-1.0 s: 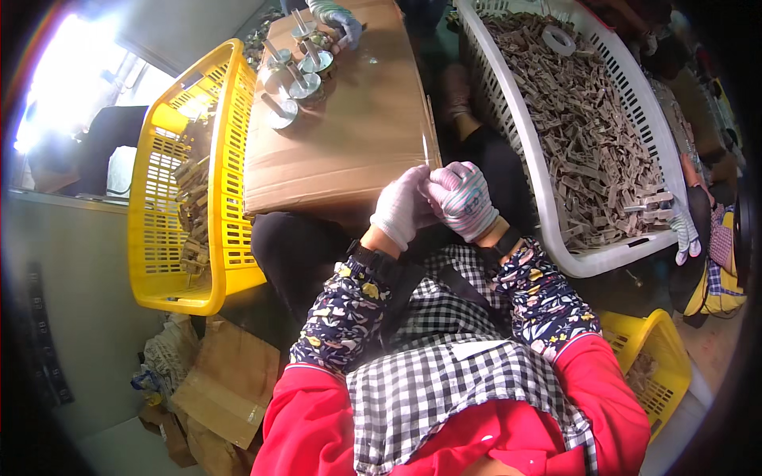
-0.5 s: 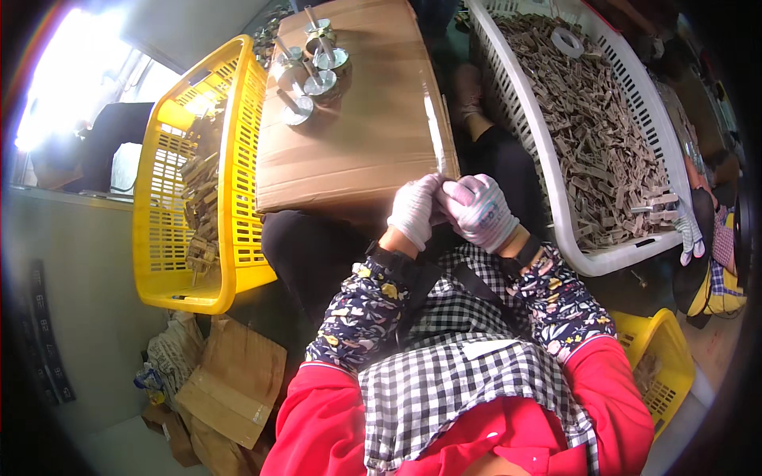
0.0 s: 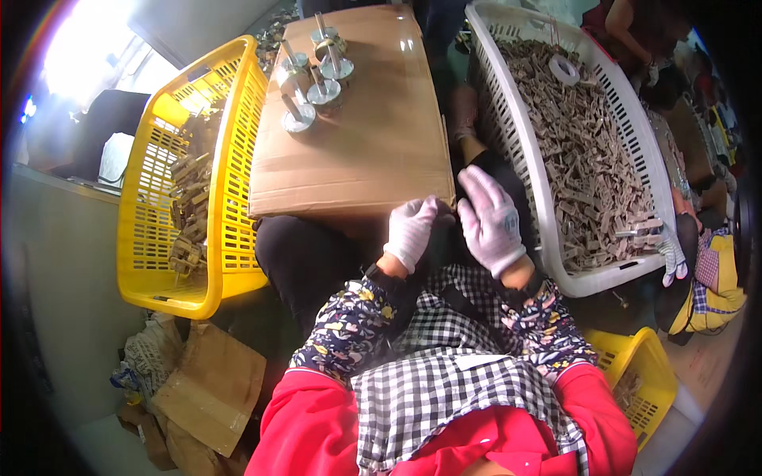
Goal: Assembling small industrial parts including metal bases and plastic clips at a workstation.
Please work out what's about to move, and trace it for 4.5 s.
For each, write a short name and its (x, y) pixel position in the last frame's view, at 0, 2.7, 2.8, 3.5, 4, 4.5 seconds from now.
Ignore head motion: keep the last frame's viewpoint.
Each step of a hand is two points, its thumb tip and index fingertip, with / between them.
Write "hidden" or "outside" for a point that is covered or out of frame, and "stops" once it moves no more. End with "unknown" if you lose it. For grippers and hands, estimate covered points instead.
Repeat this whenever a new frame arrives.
right hand: (463, 205)/(463, 182) (420, 249)/(417, 226) (445, 267)/(443, 246) (545, 185)/(537, 173) (517, 143)/(516, 135) (598, 145)/(597, 137)

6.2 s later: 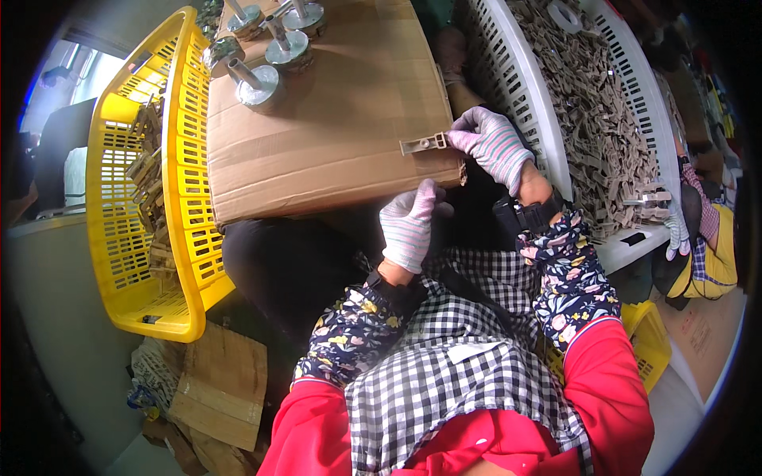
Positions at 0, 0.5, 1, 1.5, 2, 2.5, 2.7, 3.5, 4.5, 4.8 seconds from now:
beige plastic clip: (430, 143) (453, 140) (433, 144) stops
beige plastic clip: hidden hidden hidden (590, 99) (430, 115) (422, 120) (422, 120) (416, 118) (421, 108) (425, 112)
left hand: (432, 184)/(440, 194) (432, 181)/(439, 190) (414, 185)/(423, 193) (425, 186)/(433, 192) (429, 187)/(438, 194) (428, 188)/(437, 196) (429, 189)/(437, 197) (424, 187)/(433, 194) stops
right hand: (448, 134)/(455, 132) (453, 134)/(469, 130) (563, 124)/(567, 120) (597, 96)/(598, 91) (447, 105)/(442, 104) (438, 109)/(433, 108) (437, 111)/(434, 109) (432, 114)/(447, 105) (440, 101)/(439, 92) (446, 102)/(441, 101)

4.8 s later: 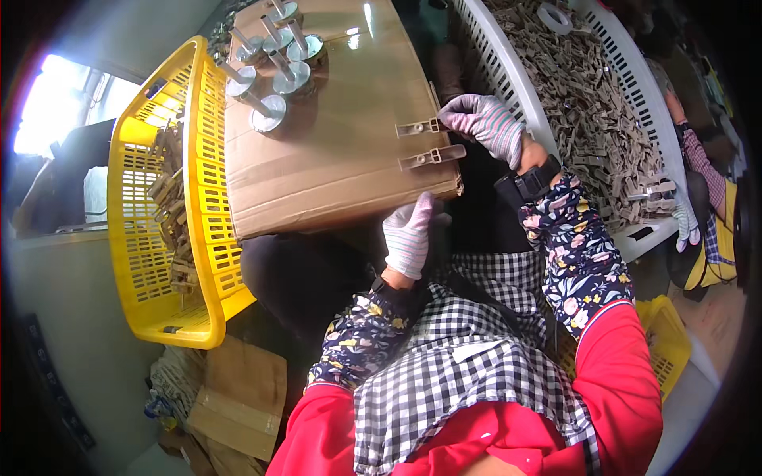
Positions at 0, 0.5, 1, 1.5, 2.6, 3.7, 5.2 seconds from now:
right hand: (443, 116)/(439, 114) (437, 118)/(437, 120) (436, 121)/(435, 123) (433, 124)/(434, 124) (434, 127)/(451, 122) (447, 147)/(463, 149) (445, 120)/(455, 116)

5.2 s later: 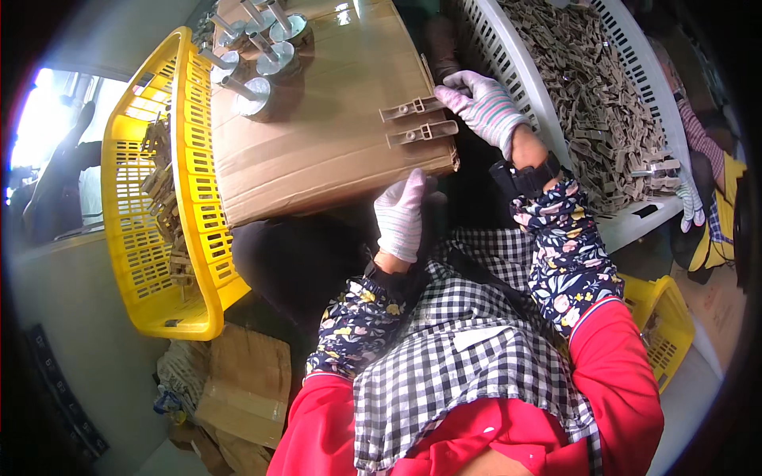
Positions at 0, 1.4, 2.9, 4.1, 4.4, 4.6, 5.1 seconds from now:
right hand: (437, 93)/(447, 90) (430, 100)/(439, 98) (441, 116)/(441, 114) (441, 117)/(456, 112) (444, 116)/(462, 109) (445, 116)/(462, 108) (478, 73)/(479, 64)

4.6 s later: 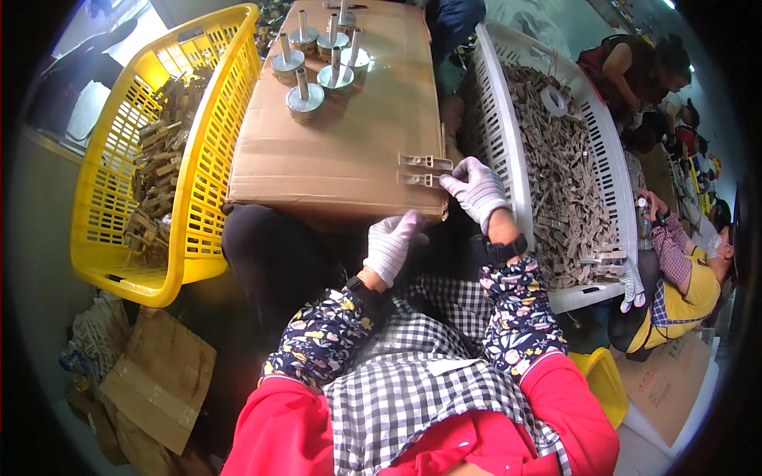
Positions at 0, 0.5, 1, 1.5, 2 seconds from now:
right hand: (446, 179)/(460, 178) (487, 152)/(490, 146) (442, 158)/(446, 148) (438, 169)/(436, 157) (437, 168)/(438, 160)

